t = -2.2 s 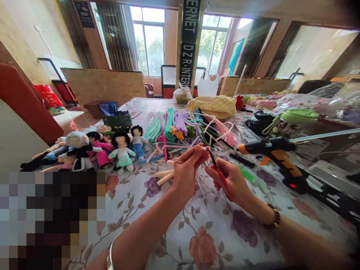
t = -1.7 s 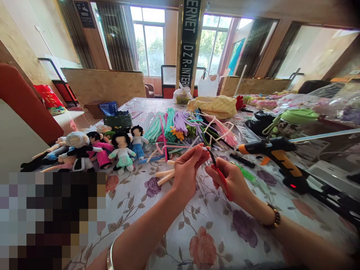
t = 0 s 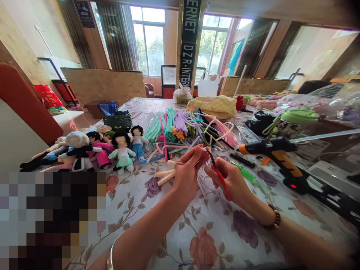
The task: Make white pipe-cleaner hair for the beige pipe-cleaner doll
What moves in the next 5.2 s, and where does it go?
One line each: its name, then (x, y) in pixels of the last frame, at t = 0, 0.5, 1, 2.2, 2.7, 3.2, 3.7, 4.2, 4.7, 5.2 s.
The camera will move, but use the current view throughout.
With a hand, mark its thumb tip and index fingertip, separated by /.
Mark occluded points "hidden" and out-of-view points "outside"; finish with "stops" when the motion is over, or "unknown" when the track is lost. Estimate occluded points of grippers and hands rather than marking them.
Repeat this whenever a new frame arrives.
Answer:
red-handled scissors: (219, 174) (220, 174) (220, 175) (221, 174) (227, 163) (232, 161) (231, 164) (234, 164) (232, 165) (230, 166)
short white pipe-cleaner piece: (204, 149) (204, 149) (205, 149) (206, 149) (208, 150) (210, 157) (213, 159) (215, 155) (212, 159) (212, 159)
left hand: (201, 147)/(202, 148) (202, 146)/(203, 147) (205, 146)/(204, 147) (207, 148)/(205, 148) (206, 148)/(206, 149) (213, 151)/(215, 155) (218, 153)/(218, 158) (216, 150)/(217, 157) (214, 151)/(210, 161) (213, 155)/(206, 164)
right hand: (204, 168)/(218, 176) (204, 169)/(219, 177) (204, 169)/(218, 177) (204, 170)/(218, 177) (214, 159)/(218, 165) (216, 159)/(221, 157) (215, 163)/(221, 160) (215, 164)/(229, 162) (215, 165)/(227, 164) (213, 167)/(228, 165)

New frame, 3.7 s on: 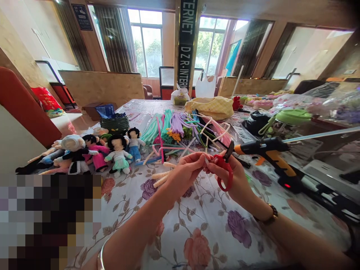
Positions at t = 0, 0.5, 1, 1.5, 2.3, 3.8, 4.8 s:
red-handled scissors: (224, 165) (228, 165) (226, 166) (224, 167) (226, 164) (207, 178) (213, 177)
beige pipe-cleaner doll with white hair: (164, 177) (164, 177) (164, 177) (164, 177) (164, 177) (164, 177) (182, 169)
short white pipe-cleaner piece: (206, 160) (209, 157) (206, 161) (206, 160) (206, 159) (198, 159) (209, 156)
left hand: (210, 155)/(211, 160) (209, 152)/(211, 159) (207, 153)/(204, 163) (207, 157)/(200, 166) (206, 150)/(204, 164) (199, 151)/(195, 161) (200, 176)/(188, 159)
right hand: (209, 165)/(215, 162) (209, 165)/(223, 163) (208, 166)/(221, 165) (207, 168)/(222, 167) (208, 167)/(222, 163) (205, 167)/(203, 169) (211, 155)/(209, 160)

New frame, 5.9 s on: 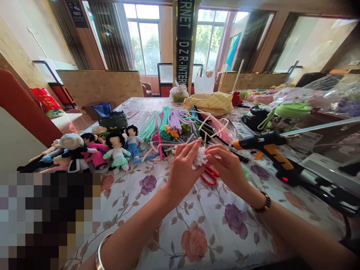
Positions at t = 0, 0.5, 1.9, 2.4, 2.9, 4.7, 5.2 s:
beige pipe-cleaner doll with white hair: (199, 157) (198, 156) (200, 151) (192, 149) (201, 152) (187, 144) (191, 146)
short white pipe-cleaner piece: hidden hidden (213, 153) (209, 144) (208, 149) hidden hidden
left hand: (204, 162)/(204, 139) (208, 163)/(203, 144) (204, 153)/(206, 139) (192, 146)/(193, 133) (206, 154)/(211, 144) (196, 149)/(187, 135) (200, 153)/(194, 136)
right hand: (207, 156)/(206, 159) (206, 156)/(205, 160) (217, 147)/(214, 149) (213, 147)/(211, 147) (212, 153)/(212, 155) (272, 155)/(297, 156) unknown

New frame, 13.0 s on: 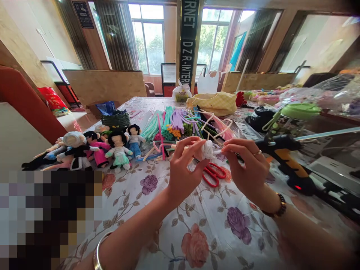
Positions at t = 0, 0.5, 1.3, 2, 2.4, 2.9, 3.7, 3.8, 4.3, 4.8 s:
left hand: (207, 160)/(208, 143) (207, 159)/(210, 144) (208, 159)/(210, 145) (209, 161)/(211, 145) (212, 162)/(212, 146) (212, 163)/(212, 146) (212, 163)/(213, 147) (212, 163)/(213, 147) (211, 163)/(213, 147) (215, 162)/(210, 145)

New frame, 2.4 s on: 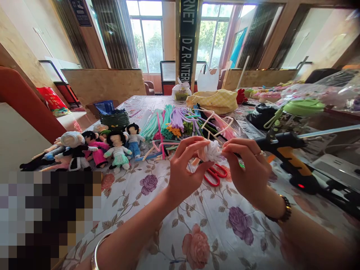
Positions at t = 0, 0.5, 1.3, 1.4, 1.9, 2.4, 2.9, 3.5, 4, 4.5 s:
beige pipe-cleaner doll with white hair: (209, 152) (209, 153) (208, 153) (208, 153) (209, 153) (208, 151) (210, 153) (203, 156) (207, 162) (206, 167)
left hand: (213, 162)/(212, 145) (213, 162)/(213, 145) (213, 163)/(213, 146) (213, 162)/(213, 145) (211, 162)/(213, 146) (216, 162)/(211, 144) (220, 165)/(210, 145) (210, 153)/(196, 141) (209, 154)/(196, 136) (213, 160)/(203, 139)
right hand: (227, 150)/(222, 153) (228, 150)/(223, 153) (226, 151)/(220, 154) (226, 151)/(219, 153) (225, 152)/(219, 154) (226, 148)/(222, 146) (222, 148)/(221, 150) (205, 168)/(199, 141) (213, 159)/(203, 156) (211, 165)/(201, 162)

